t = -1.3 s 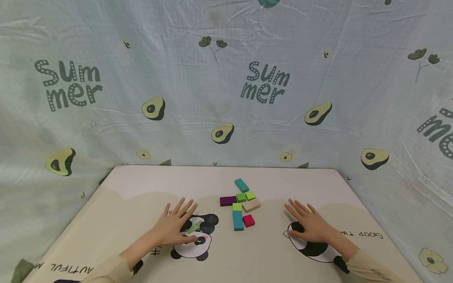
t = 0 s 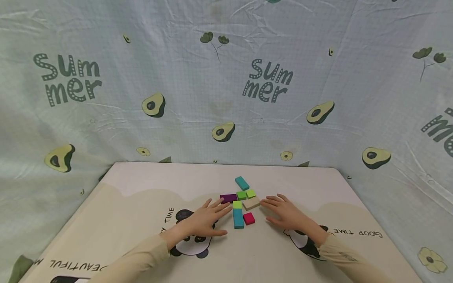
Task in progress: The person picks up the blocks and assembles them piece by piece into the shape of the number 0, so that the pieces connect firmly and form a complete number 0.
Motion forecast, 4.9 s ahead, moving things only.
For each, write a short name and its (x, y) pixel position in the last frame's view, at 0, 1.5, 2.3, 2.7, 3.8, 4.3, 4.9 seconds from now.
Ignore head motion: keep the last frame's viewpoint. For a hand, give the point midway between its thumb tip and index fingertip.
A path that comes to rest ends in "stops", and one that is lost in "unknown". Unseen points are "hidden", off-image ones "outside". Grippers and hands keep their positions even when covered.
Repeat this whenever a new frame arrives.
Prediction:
natural wood rectangular block: (251, 204) (246, 208) (250, 209) (261, 213) (260, 250) stops
left hand: (226, 220) (240, 231) stops
right hand: (260, 211) (245, 209) (250, 210) (259, 213) (259, 249) (259, 252) (259, 253)

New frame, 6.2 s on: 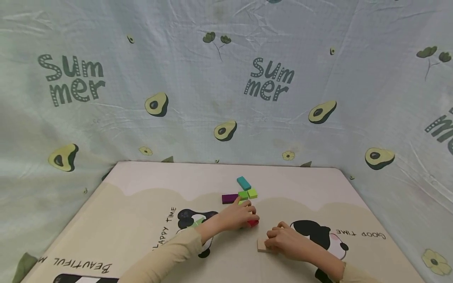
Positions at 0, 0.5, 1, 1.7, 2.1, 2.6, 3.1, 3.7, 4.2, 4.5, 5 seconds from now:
small red block: (253, 222) (249, 228) (248, 237) stops
left hand: (252, 223) (249, 229) (248, 239) (251, 241) (250, 239) (243, 247) (244, 247) (245, 248) stops
right hand: (267, 249) (267, 249) (268, 250) (269, 251) (269, 251) (268, 251) (268, 251) (267, 248) (261, 224) (251, 212) (237, 205)

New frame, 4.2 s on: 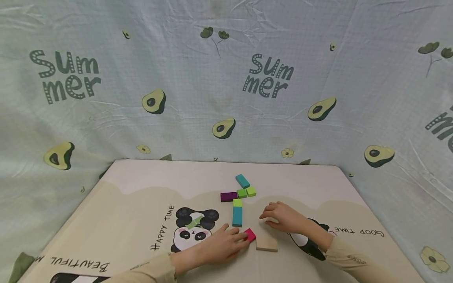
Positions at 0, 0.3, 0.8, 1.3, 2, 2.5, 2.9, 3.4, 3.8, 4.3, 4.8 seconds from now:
small lime green block: (237, 202) (237, 202) (237, 202) (237, 204) (241, 205) (243, 205) (251, 209) (265, 218) (276, 226) (283, 235) (283, 241)
right hand: (260, 222) (249, 210) (236, 203) (233, 204) (234, 205) (240, 206) (246, 211) (259, 220) (268, 228) (276, 238) (276, 244)

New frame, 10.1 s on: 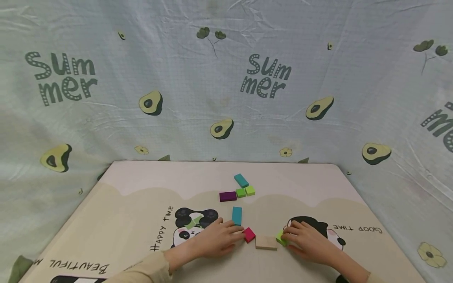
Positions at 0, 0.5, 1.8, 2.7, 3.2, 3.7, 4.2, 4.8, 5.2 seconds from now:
left hand: (238, 241) (232, 230) (236, 219) (241, 217) (244, 218) stops

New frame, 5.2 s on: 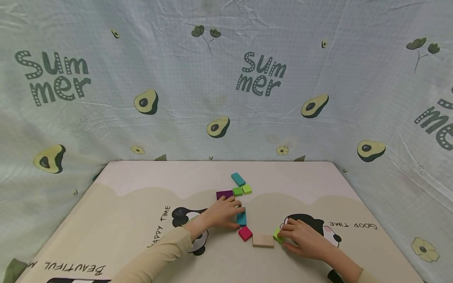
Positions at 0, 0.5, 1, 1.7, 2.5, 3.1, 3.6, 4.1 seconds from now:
left hand: (240, 220) (236, 224) (235, 227) stops

